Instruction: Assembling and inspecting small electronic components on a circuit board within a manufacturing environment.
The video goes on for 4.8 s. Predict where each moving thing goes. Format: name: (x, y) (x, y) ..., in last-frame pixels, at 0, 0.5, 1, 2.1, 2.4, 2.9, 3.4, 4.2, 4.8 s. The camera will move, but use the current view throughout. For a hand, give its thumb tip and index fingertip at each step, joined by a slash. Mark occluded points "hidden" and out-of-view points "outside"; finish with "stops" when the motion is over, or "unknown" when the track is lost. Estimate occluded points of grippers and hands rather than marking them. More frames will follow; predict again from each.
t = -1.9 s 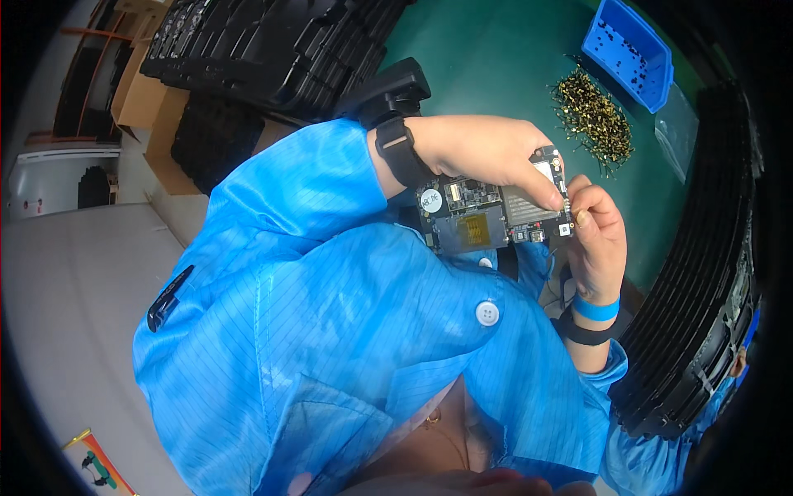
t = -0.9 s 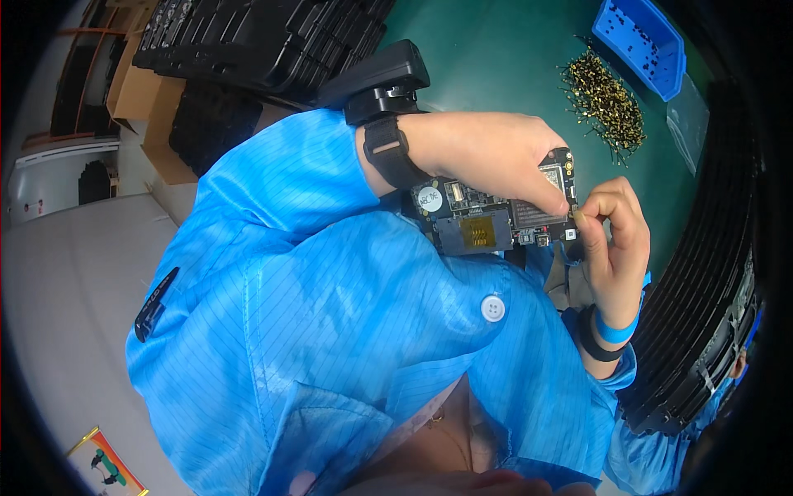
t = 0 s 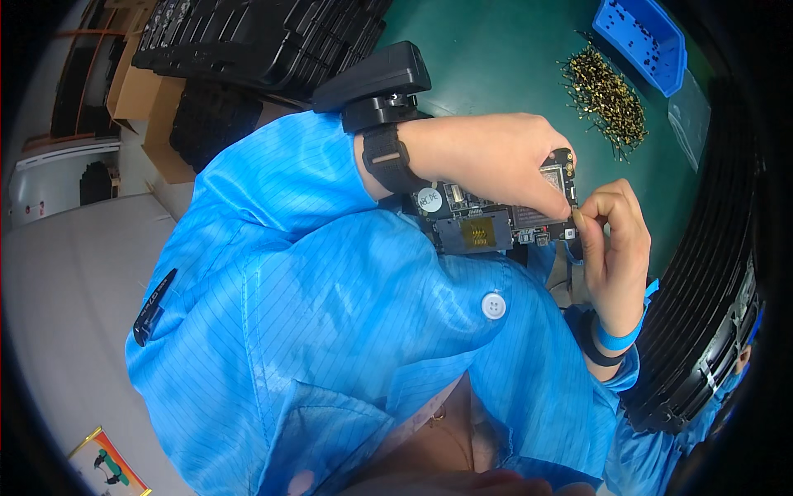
black circuit board: (501, 212) (502, 213) (510, 224) (555, 209) (555, 206) (516, 222) (510, 201) (513, 213) (514, 214)
small black and gold component: (575, 211) (580, 212) (578, 212) (575, 236) (576, 231) (586, 216) (585, 204) (586, 200) (586, 193)
left hand: (560, 219)/(552, 198) (560, 217)/(553, 196) (559, 218)/(555, 195) (547, 234)/(553, 206) (547, 233)/(553, 205) (561, 209)/(558, 185) (567, 201)/(562, 191) (567, 201)/(561, 185) (567, 196)/(563, 182)
right hand: (580, 217)/(587, 213) (585, 218)/(589, 206) (576, 222)/(572, 213) (576, 239)/(581, 228) (576, 243)/(582, 230) (583, 224)/(589, 211) (585, 213)/(590, 212) (584, 208)/(593, 209) (585, 200)/(596, 204)

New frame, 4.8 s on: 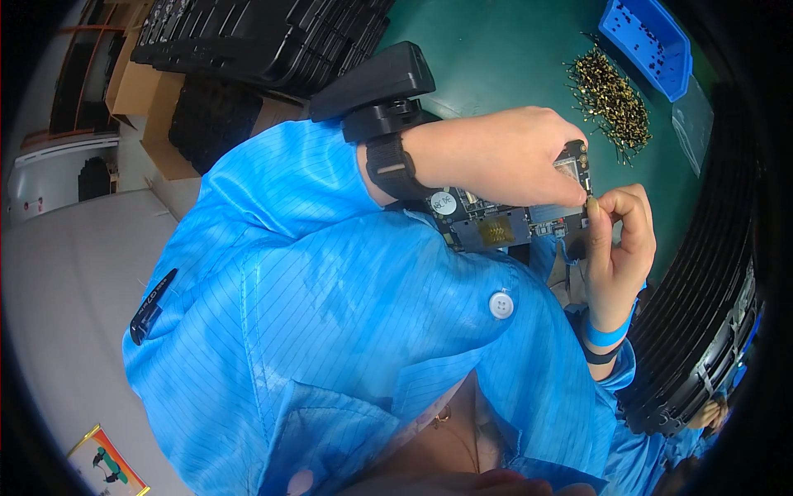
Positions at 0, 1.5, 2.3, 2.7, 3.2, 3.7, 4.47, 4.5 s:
black circuit board: (518, 216) (523, 217) (564, 189) (573, 192) (574, 191) (574, 192) stops
small black and gold component: (590, 197) (591, 191) (593, 205) (593, 217) (594, 216) (593, 220) stops
left hand: (571, 199)/(567, 185) (573, 201)/(568, 183) (571, 208)/(568, 185) (568, 213)/(567, 190) (567, 212)/(569, 191) (567, 215)/(569, 193) stops
right hand: (589, 204)/(599, 208) (589, 197)/(599, 201) (592, 214)/(590, 196) (589, 220)/(589, 207) stops

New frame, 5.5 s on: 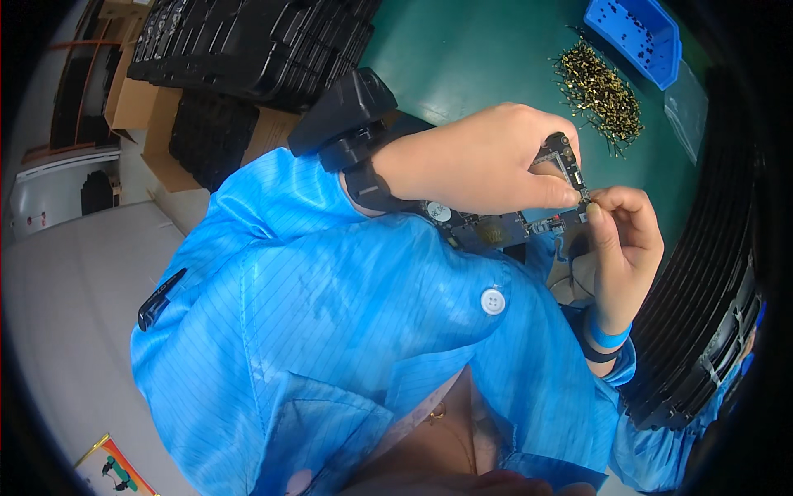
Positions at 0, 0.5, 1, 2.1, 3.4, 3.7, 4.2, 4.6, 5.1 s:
black circuit board: (517, 219) (517, 215) (512, 210) (520, 223) (562, 178) (565, 192) (564, 212) (559, 186) (519, 206)
small black and gold component: (589, 200) (591, 195) (584, 191) (588, 187) (589, 202) (589, 214) (586, 232) (586, 215) (595, 189)
left hand: (563, 206)/(563, 180) (567, 200)/(564, 180) (566, 194)/(559, 181) (564, 191)/(560, 173) (565, 203)/(561, 180) (559, 212)/(561, 187) (557, 229)/(563, 212) (560, 212)/(563, 185) (579, 191)/(575, 172)
right hand: (588, 211)/(597, 200) (591, 204)/(598, 195) (582, 202)/(589, 197) (589, 193)/(599, 197) (587, 209)/(583, 198) (587, 215)/(590, 203) (579, 231)/(590, 216) (585, 221)/(592, 194) (573, 223)/(598, 180)

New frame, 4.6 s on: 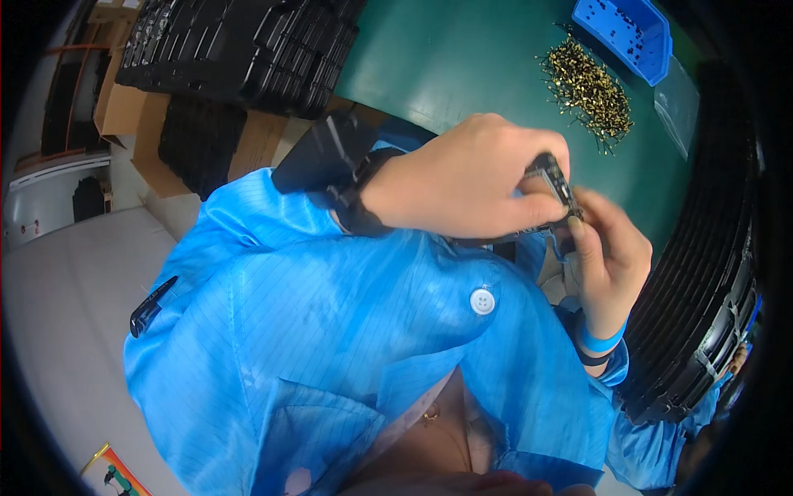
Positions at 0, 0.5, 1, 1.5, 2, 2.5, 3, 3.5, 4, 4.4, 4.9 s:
black circuit board: (546, 186) (507, 207) (511, 212) (510, 214) stops
small black and gold component: (575, 215) (583, 188) (588, 194) (587, 196) (589, 199) (588, 198) (585, 202) (595, 228) (590, 221) stops
left hand: (548, 212)/(551, 185) (567, 191)/(562, 172) (574, 196)/(566, 187) (570, 198)/(558, 188) (569, 197)/(556, 185) (571, 205)/(553, 190) (567, 203)/(558, 186) (560, 226)/(583, 211) stops
right hand: (574, 220)/(580, 194) (561, 223)/(586, 180) (563, 228)/(586, 192) (562, 233)/(589, 193) (562, 227)/(589, 206) (561, 229)/(589, 201) (557, 223)/(584, 204) (568, 237)/(597, 217) (568, 229)/(592, 217) (567, 228)/(598, 220) (563, 222)/(594, 216)

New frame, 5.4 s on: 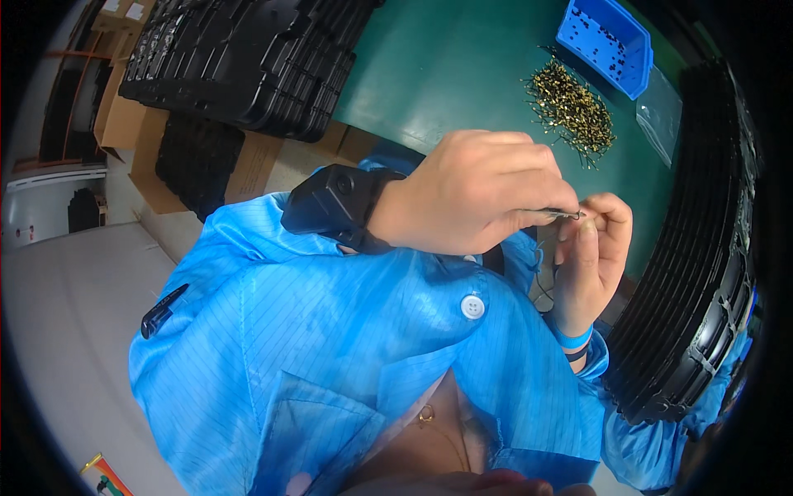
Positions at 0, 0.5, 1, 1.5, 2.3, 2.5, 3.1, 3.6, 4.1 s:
black circuit board: (548, 215) (549, 223) (531, 210) (515, 249) (515, 254) (535, 224) (539, 235) stops
small black and gold component: (581, 216) (581, 220) (582, 217) (589, 215) (587, 229) (584, 230) (584, 242) stops
left hand: (543, 222)/(561, 209) (543, 226)/(560, 215) (546, 225)/(573, 205) (560, 224)/(581, 208) (558, 237)/(572, 218) (554, 247)/(572, 221) (547, 255)/(571, 233) (551, 255)/(571, 235) (553, 258)/(571, 237)
right hand: (585, 224)/(585, 206) (577, 229)/(573, 209) (566, 226)/(581, 200) (571, 222)/(597, 205) (574, 232)/(588, 225) (569, 238)/(586, 232) (567, 248)/(586, 243) stops

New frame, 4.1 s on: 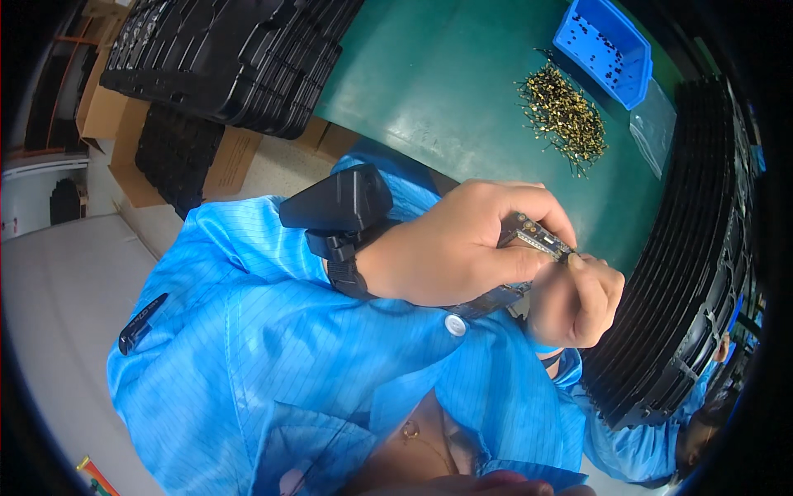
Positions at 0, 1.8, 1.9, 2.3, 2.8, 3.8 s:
black circuit board: (525, 244) hidden hidden (545, 229) (540, 221) (502, 265)
small black and gold component: (569, 255) hidden (575, 234) (574, 239) (578, 237) hidden

